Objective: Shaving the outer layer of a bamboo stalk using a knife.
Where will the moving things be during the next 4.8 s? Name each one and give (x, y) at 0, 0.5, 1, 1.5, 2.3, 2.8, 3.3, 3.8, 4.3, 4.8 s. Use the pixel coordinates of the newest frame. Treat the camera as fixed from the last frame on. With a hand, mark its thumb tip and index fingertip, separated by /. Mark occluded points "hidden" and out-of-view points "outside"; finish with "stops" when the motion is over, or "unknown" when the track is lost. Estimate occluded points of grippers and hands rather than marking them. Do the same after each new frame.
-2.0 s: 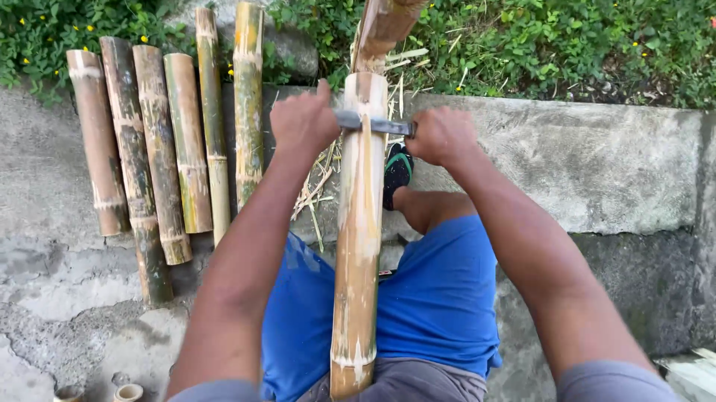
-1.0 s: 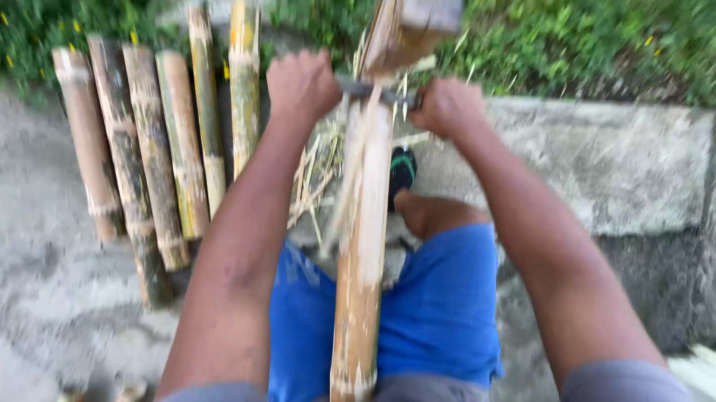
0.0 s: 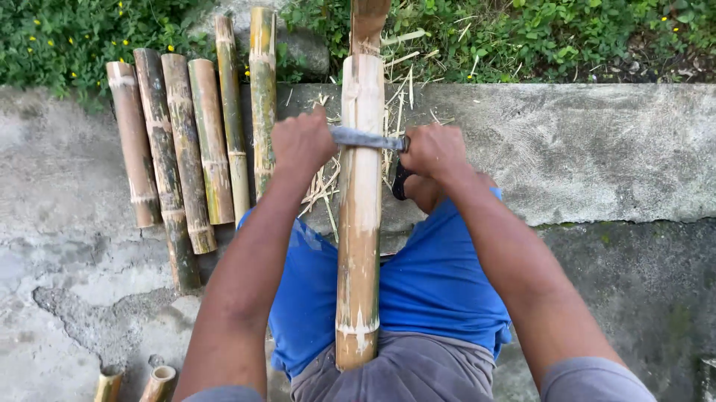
long steel knife: (371, 140) (370, 83) (369, 58) (375, 199) (378, 227) (375, 208) (376, 215) (376, 186) (366, 131) (372, 139)
left hand: (324, 128)/(315, 123) (314, 74)/(311, 83) (316, 50)/(307, 64) (334, 193)/(327, 187) (332, 214)/(329, 201) (338, 205)/(330, 187) (332, 209)/(326, 197) (339, 191)/(330, 173) (321, 126)/(321, 123) (327, 129)/(318, 115)
right hand: (405, 146)/(415, 145) (403, 90)/(412, 94) (403, 68)/(414, 68) (409, 212)/(426, 204) (417, 226)/(426, 217) (414, 211)/(423, 206) (416, 220)/(424, 213) (416, 196)/(428, 193) (406, 134)/(415, 137) (415, 133)/(424, 134)

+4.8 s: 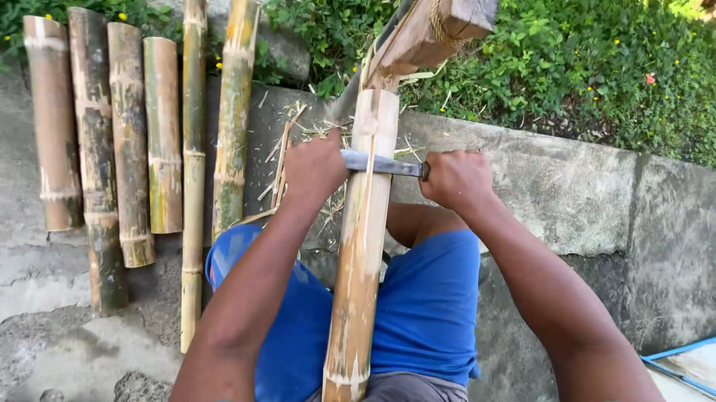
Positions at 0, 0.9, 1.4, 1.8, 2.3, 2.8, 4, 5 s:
long steel knife: (387, 165) (389, 156) (392, 131) (395, 132) (385, 144) (386, 104) (383, 132) (369, 234)
left hand: (341, 147)/(332, 130) (343, 130)/(341, 104) (356, 128)/(343, 104) (351, 134)/(347, 102) (340, 120)/(335, 108) (337, 91)/(334, 85) (340, 134)/(334, 128) (317, 224)/(314, 217)
right hand: (431, 167)/(437, 169) (429, 155)/(437, 157) (427, 152)/(438, 149) (433, 140)/(444, 140) (427, 148)/(436, 152) (425, 119)/(434, 122) (430, 150)/(442, 154) (402, 243)/(419, 240)

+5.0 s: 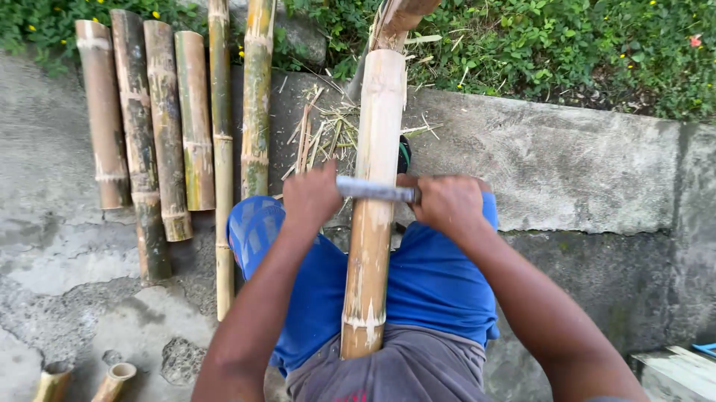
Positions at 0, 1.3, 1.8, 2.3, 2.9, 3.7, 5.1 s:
long steel knife: (379, 191) (380, 94) (373, 192) (385, 100) (382, 72) (381, 155) (375, 200)
thick partly peeled bamboo stalk: (373, 207) (373, 207) (373, 207) (373, 207) (373, 207) (357, 221) (349, 220)
left hand: (331, 183)/(328, 176) (339, 70)/(325, 72) (336, 164)/(333, 142) (355, 66)/(340, 72) (337, 54)/(328, 44) (386, 254)/(336, 222) (331, 179)/(328, 146)
right hand: (412, 198)/(429, 196) (409, 109)/(416, 114) (390, 202)/(398, 207) (403, 122)/(409, 130) (416, 89)/(420, 90) (416, 192)/(429, 186) (408, 213)/(419, 211)

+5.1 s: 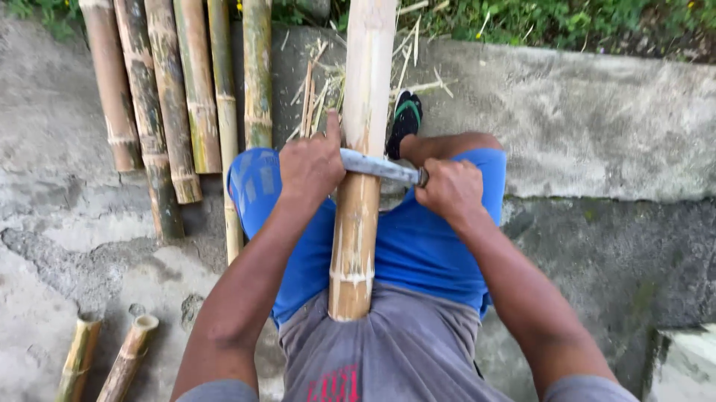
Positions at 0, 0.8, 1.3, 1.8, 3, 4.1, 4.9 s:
long steel knife: (383, 169) (381, 181) (382, 178) (379, 144) (391, 21) (382, 159) (371, 65)
left hand: (335, 148)/(331, 112) (329, 159)/(324, 122) (334, 165)/(323, 125) (326, 135)/(321, 93) outside (331, 136)/(329, 106) (316, 30)/(305, 35)
right hand: (418, 182)/(431, 179) (420, 189)/(429, 186) (405, 180)/(417, 170) (420, 152)/(428, 148) (432, 46)/(435, 58) (414, 160)/(429, 164) (412, 84)/(417, 84)

